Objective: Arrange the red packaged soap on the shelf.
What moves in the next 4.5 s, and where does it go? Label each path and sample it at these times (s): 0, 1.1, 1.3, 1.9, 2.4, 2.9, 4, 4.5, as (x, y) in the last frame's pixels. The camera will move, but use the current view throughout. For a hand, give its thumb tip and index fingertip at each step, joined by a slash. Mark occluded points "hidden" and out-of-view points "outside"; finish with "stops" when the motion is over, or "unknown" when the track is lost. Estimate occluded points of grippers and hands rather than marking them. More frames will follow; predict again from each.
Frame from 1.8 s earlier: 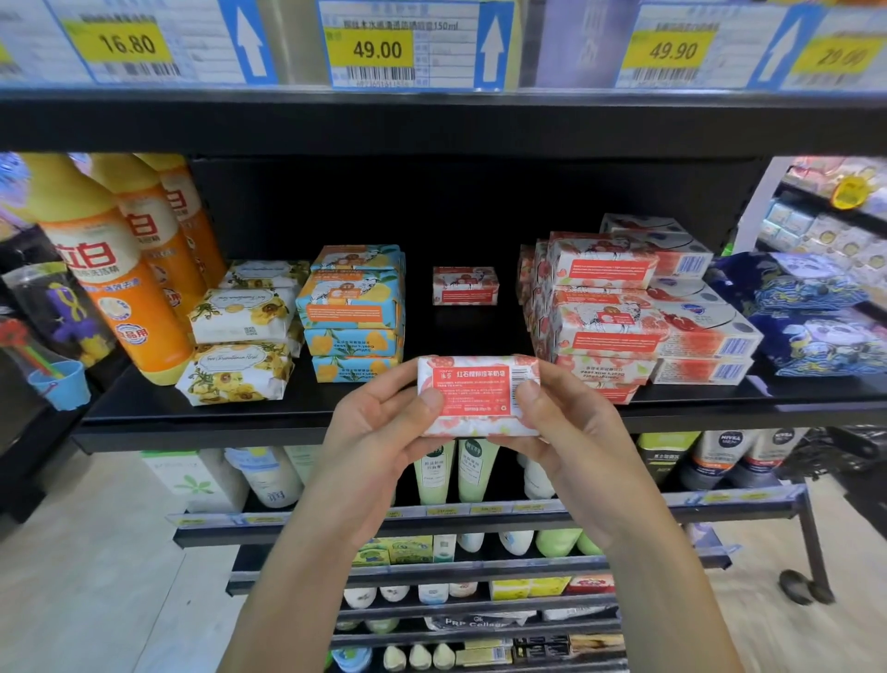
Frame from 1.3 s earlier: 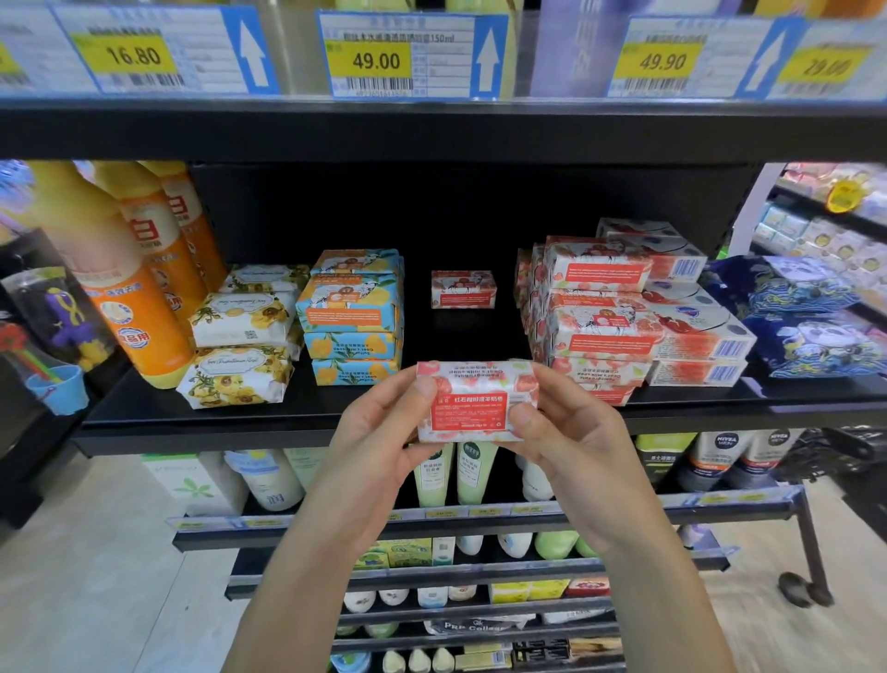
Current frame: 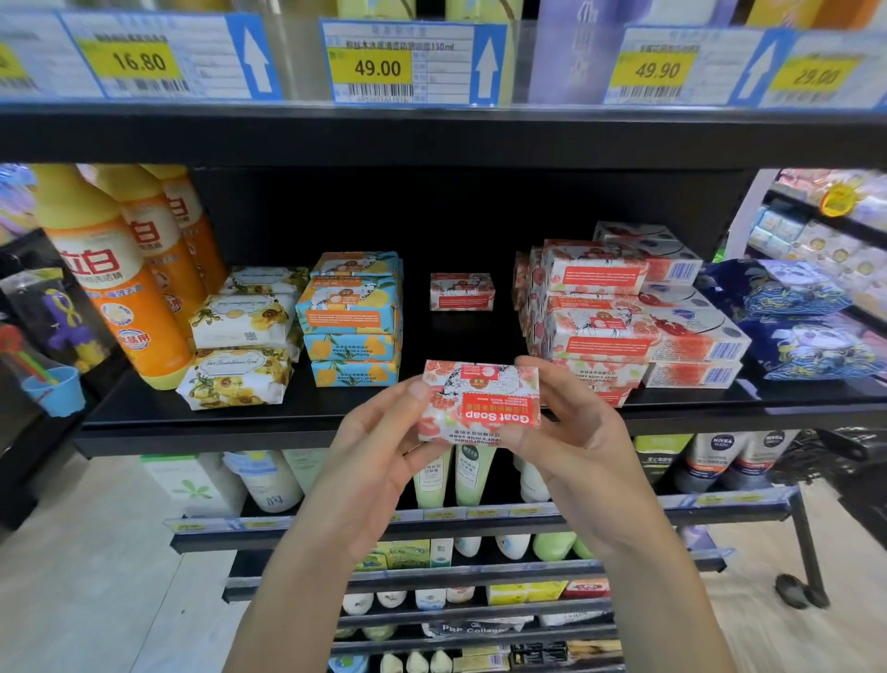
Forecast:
red and white goat soap box: (480, 402) (579, 320) (607, 290) (605, 301) stops
red and white goat soap box: (462, 291) (462, 291) (462, 291) (462, 291) (462, 291) (455, 291) (444, 327) (459, 387)
left hand: (430, 386)/(447, 384) (471, 393)/(464, 358) (478, 425)/(465, 374) (462, 425)/(461, 384) (423, 434)/(418, 394) (414, 435)/(412, 393) (416, 436)/(412, 398) (391, 389)/(406, 370)
right hand: (495, 438)/(511, 369) (553, 366)/(563, 272) (582, 329)/(587, 248) (587, 317)/(581, 264) (428, 320)/(438, 273) (430, 313)/(455, 289) (421, 346)/(458, 348) (462, 435)/(494, 370)

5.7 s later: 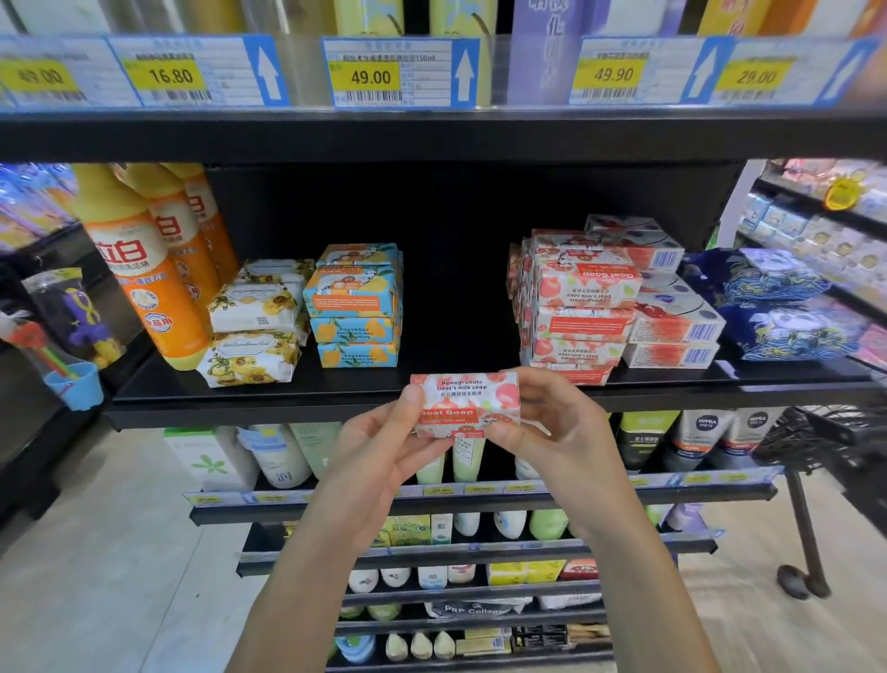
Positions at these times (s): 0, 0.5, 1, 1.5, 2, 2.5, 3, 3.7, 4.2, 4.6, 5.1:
red and white goat soap box: (466, 404) (472, 407) (476, 404) (481, 401) (510, 411) (492, 402) (464, 386) (427, 380) (441, 351) (445, 333) (446, 329)
left hand: (417, 394)/(446, 401) (433, 408)/(436, 390) (428, 395)/(450, 388) (451, 400)/(456, 379) (480, 418)/(472, 375) (455, 402)/(464, 398) (428, 393)/(425, 366) (394, 379)/(403, 363) (404, 368)/(397, 344) (412, 409)/(405, 379) (413, 410)/(406, 379)
right hand: (489, 427)/(498, 383) (500, 396)/(489, 392) (499, 425)/(501, 373) (517, 402)/(508, 369) (538, 423)/(533, 390) (522, 427)/(516, 377) (490, 384)/(481, 376) (418, 415)/(444, 329) (426, 381)/(437, 311) (436, 349)/(443, 300) (446, 343)/(446, 312)

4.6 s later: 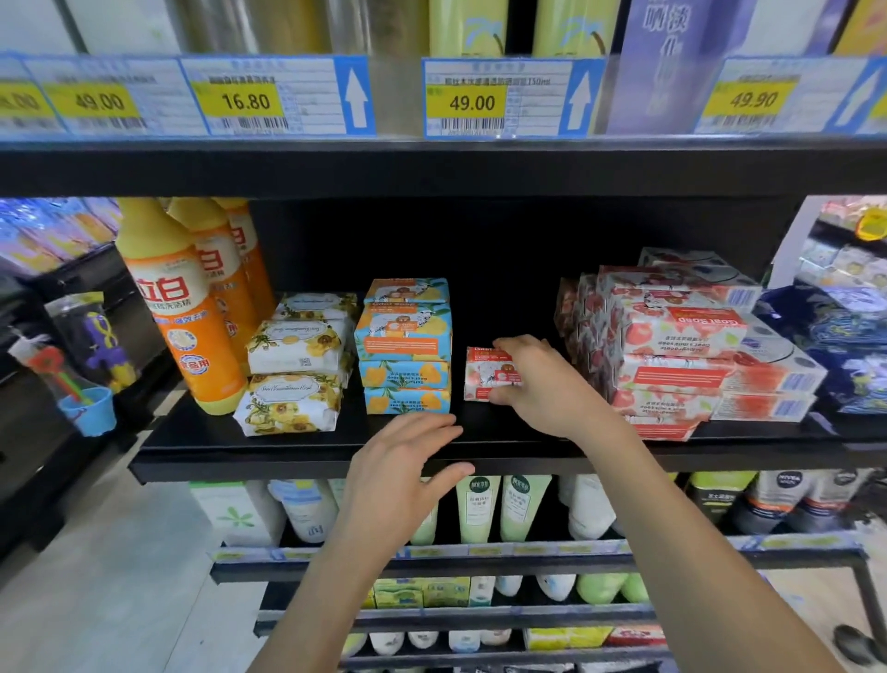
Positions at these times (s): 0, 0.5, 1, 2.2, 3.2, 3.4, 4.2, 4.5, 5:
red and white goat soap box: (682, 330) (682, 330) (682, 330) (686, 320) (788, 328) (790, 330) (597, 353) (514, 377) (502, 388)
red and white goat soap box: (499, 375) (499, 370) (493, 323) (502, 316) stops
red and white goat soap box: (674, 373) (674, 373) (674, 373) (674, 373) (672, 364) (672, 362) (480, 408) (410, 432) (415, 433)
left hand: (471, 464)/(460, 428) (472, 465)/(460, 428) (473, 461)/(461, 423) (529, 433)/(538, 405) (677, 380)/(623, 306) (675, 384)/(618, 312) (475, 445)/(450, 384) (405, 471)/(372, 404) (408, 470)/(376, 404)
right hand: (492, 393)/(497, 338) (501, 386)/(500, 352) (508, 328)/(498, 308) (660, 349)/(709, 275) (763, 372)/(805, 301) (759, 372)/(814, 298) (577, 393)/(619, 304) (498, 399)/(544, 328) (493, 410)/(531, 344)

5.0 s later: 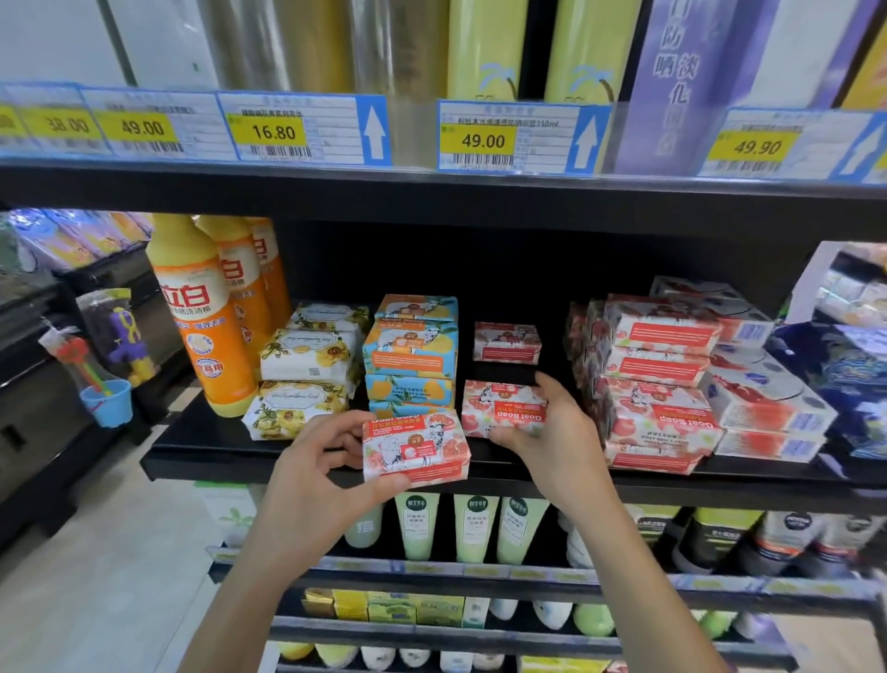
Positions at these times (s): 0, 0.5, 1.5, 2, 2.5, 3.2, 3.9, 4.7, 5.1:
red and white goat soap box: (504, 409) (505, 384) (511, 350) stops
red and white goat soap box: (414, 448) (428, 454) (493, 437) (511, 416) (509, 395) (514, 380) stops
red and white goat soap box: (664, 326) (664, 326) (664, 326) (664, 326) (664, 326) (664, 326) (670, 323) (732, 356) (735, 356)
red and white goat soap box: (663, 415) (663, 415) (663, 415) (663, 415) (663, 415) (663, 415) (663, 415) (681, 417) (676, 421)
left hand: (405, 486)/(378, 418) (417, 490)/(394, 422) (469, 471)/(448, 401) (459, 487)/(452, 447) (459, 485)/(452, 445) (460, 486)/(453, 445) (576, 455)/(561, 390) (675, 442)/(638, 376) (674, 448)/(630, 390)
right hand: (494, 431)/(536, 367) (510, 394)/(518, 368) (493, 469)/(513, 391) (517, 433)/(537, 379) (514, 416)/(537, 372) (606, 351)/(630, 302) (669, 341)/(698, 300) (729, 375)/(772, 333) (728, 378)/(777, 332)

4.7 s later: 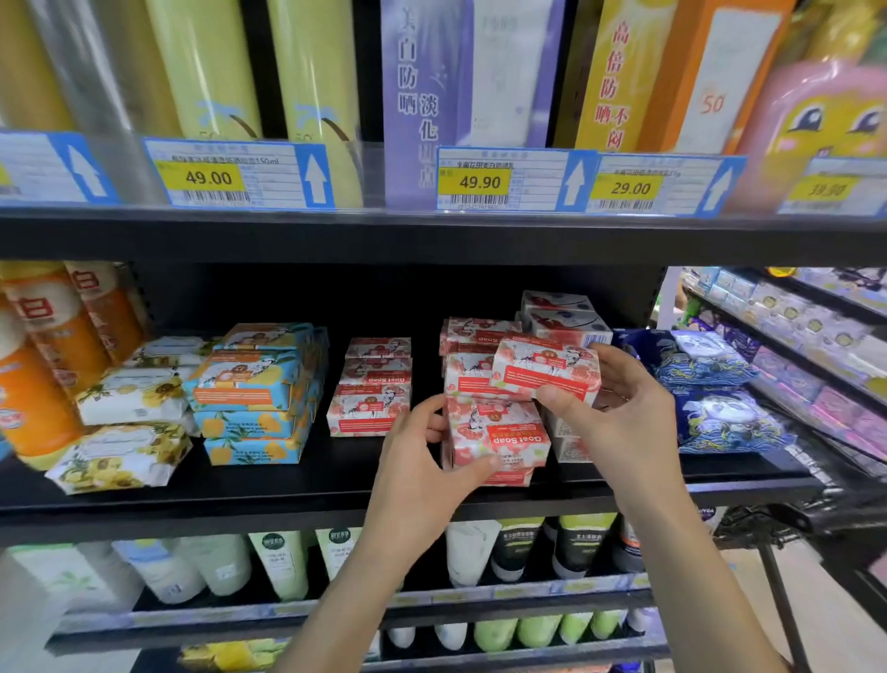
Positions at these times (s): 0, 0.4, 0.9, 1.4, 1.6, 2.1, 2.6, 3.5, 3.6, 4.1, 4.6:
red and white goat soap box: (546, 370) (542, 371) (432, 396) (351, 452) (353, 449) stops
red and white goat soap box: (498, 433) (494, 437) (338, 460) (234, 490) (236, 485) (253, 481) (265, 472) (367, 329) (368, 326) (376, 335) (379, 338)
left hand: (498, 458)/(462, 396) (493, 465)/(460, 409) (320, 497)/(298, 436) (207, 532)/(193, 469) (207, 526)/(192, 463) (218, 526)/(210, 458) (236, 520)/(220, 444) (314, 517)/(314, 475) (304, 517)/(313, 477) (315, 516)/(314, 476) (313, 516)/(314, 477)
right hand: (539, 389)/(581, 346) (534, 393)/(580, 346) (430, 427)/(471, 365) (342, 470)/(399, 395) (356, 468)/(400, 397) (356, 468)/(379, 413) (261, 518)/(307, 413) (352, 348)/(392, 300) (356, 347)/(392, 304) (376, 345)/(401, 316) (384, 333)/(406, 306)

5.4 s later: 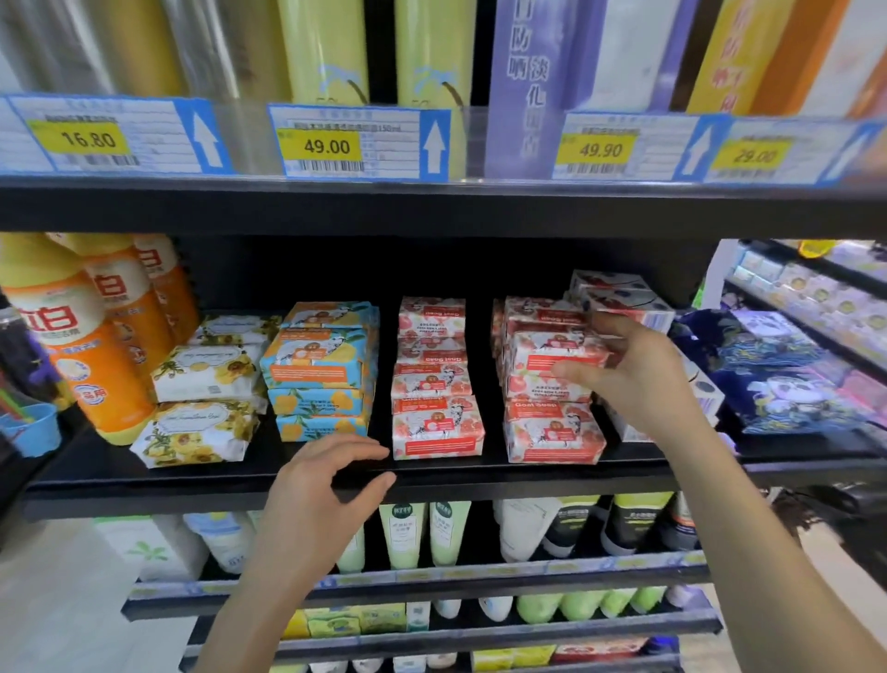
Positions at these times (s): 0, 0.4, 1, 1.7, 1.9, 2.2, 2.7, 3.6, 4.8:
red and white goat soap box: (557, 348) (581, 359) (610, 363) (600, 359) (573, 349) (488, 336) (419, 332) stops
red and white goat soap box: (553, 432) (553, 432) (559, 435) (557, 428) (524, 411) (440, 417) (387, 443) (388, 432) (432, 368)
left hand: (390, 482)/(394, 457) (546, 449)/(517, 382) (565, 459)/(510, 404) (565, 454)/(527, 387) (521, 447)/(485, 383) (436, 454)/(401, 391) (377, 484)/(345, 418) (380, 474)/(351, 410) (390, 493)/(376, 449)
right hand: (556, 370)/(585, 326) (571, 380)/(600, 333) (596, 389)/(619, 332) (588, 388)/(610, 337) (565, 379)/(587, 327) (480, 358)/(509, 304) (414, 352)/(444, 324) (392, 474)/(389, 389) (432, 378)/(448, 330)

